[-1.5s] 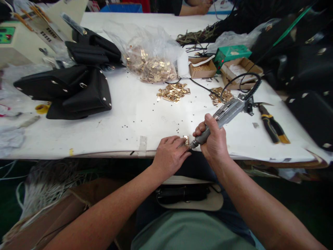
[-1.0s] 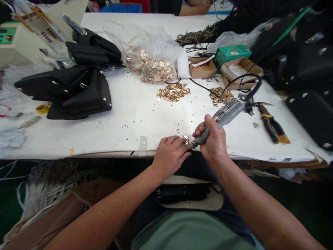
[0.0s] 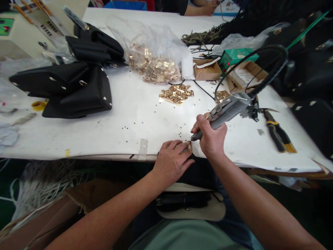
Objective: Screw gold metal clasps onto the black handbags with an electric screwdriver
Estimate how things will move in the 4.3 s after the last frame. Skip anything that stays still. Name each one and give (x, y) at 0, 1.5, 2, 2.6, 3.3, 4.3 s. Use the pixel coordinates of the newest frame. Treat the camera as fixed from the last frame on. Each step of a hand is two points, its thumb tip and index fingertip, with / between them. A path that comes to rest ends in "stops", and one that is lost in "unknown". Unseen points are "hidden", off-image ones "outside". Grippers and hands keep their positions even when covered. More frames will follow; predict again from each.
grey electric screwdriver: (223, 115) (306, 107) (279, 103) (255, 121) (237, 126) (225, 122)
right hand: (197, 116)/(199, 126) (274, 102)/(270, 112) (257, 98)/(254, 108) (243, 112)/(236, 125) (220, 121)/(218, 133) (201, 122)/(204, 132)

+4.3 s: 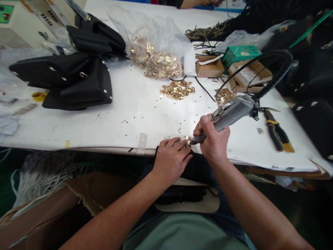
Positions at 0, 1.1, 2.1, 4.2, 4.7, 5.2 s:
grey electric screwdriver: (225, 117) (206, 118) (204, 135) (205, 131) stops
black handbag with beige lining: (186, 187) (187, 190) (204, 242) hidden hidden hidden
gold metal clasp: (188, 142) (189, 145) (214, 210) hidden hidden hidden
left hand: (190, 155)/(192, 151) (190, 157)/(188, 150) (205, 204)/(206, 205) unknown
right hand: (201, 117)/(203, 127) (182, 129)/(189, 134) (218, 147)/(215, 140) (233, 142)/(234, 132) (222, 153)/(230, 141) unknown

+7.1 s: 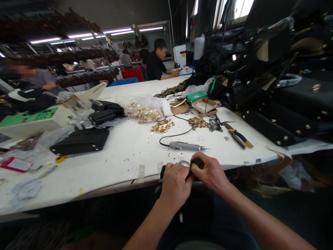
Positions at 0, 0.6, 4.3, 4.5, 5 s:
black handbag with beige lining: (186, 194) (180, 206) (173, 190) (169, 183) (172, 176)
left hand: (192, 175)/(190, 180) (198, 184)/(196, 184) unknown
right hand: (195, 168)/(192, 166) (201, 180)/(198, 178) (190, 163)/(195, 170) (190, 157)/(194, 166) (181, 135)/(183, 138)

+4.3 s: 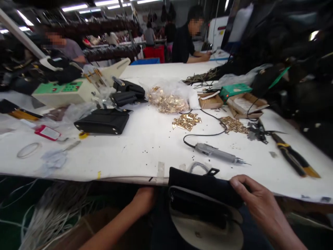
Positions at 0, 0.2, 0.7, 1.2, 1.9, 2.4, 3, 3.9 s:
black handbag with beige lining: (204, 208) (208, 203) (208, 192) (205, 184) (206, 189) (231, 222) (225, 218) (225, 215)
gold metal clasp: hidden hidden hidden (197, 120) (208, 125) (229, 154) (232, 173) (222, 164)
right hand: (231, 181)/(233, 189) (232, 173)/(231, 183) (219, 138)/(218, 142) (198, 122)/(198, 121) (212, 126)/(208, 126) (235, 168)/(231, 161) (238, 176)/(231, 170) (229, 169)/(222, 164)

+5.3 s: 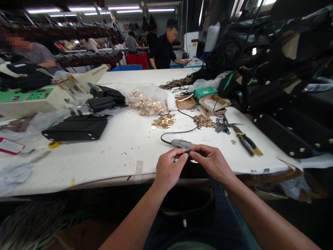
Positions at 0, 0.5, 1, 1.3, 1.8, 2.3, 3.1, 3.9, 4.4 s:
right hand: (190, 153)/(187, 153) (192, 155)/(189, 156) (192, 156)/(190, 157) (191, 156)/(190, 157) (190, 155)/(189, 156) (192, 159)/(190, 162) (192, 160)/(188, 160) (192, 152)/(193, 162) (191, 159)/(188, 158)

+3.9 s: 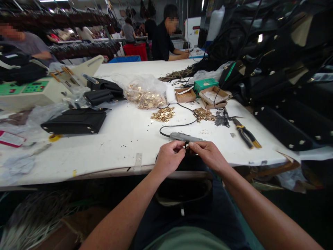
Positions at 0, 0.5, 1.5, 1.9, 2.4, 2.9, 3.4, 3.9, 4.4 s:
black handbag with beige lining: (184, 183) (184, 184) (184, 186) (179, 212) (181, 207) (182, 194) stops
gold metal clasp: (187, 145) (187, 147) (185, 148) (186, 182) (175, 161) (175, 153) stops
left hand: (184, 150)/(188, 145) (184, 151)/(185, 142) (185, 155)/(185, 143) (190, 201)/(183, 198) (179, 171)/(177, 173) (175, 166)/(176, 160) (175, 165)/(176, 159) (176, 164)/(176, 158) (176, 164)/(176, 156)
right hand: (189, 144)/(190, 154) (188, 151)/(186, 150) (187, 146)/(184, 147) (186, 188)/(187, 189) (175, 160)/(175, 162) (176, 151)/(175, 154) (175, 149)/(175, 151) stops

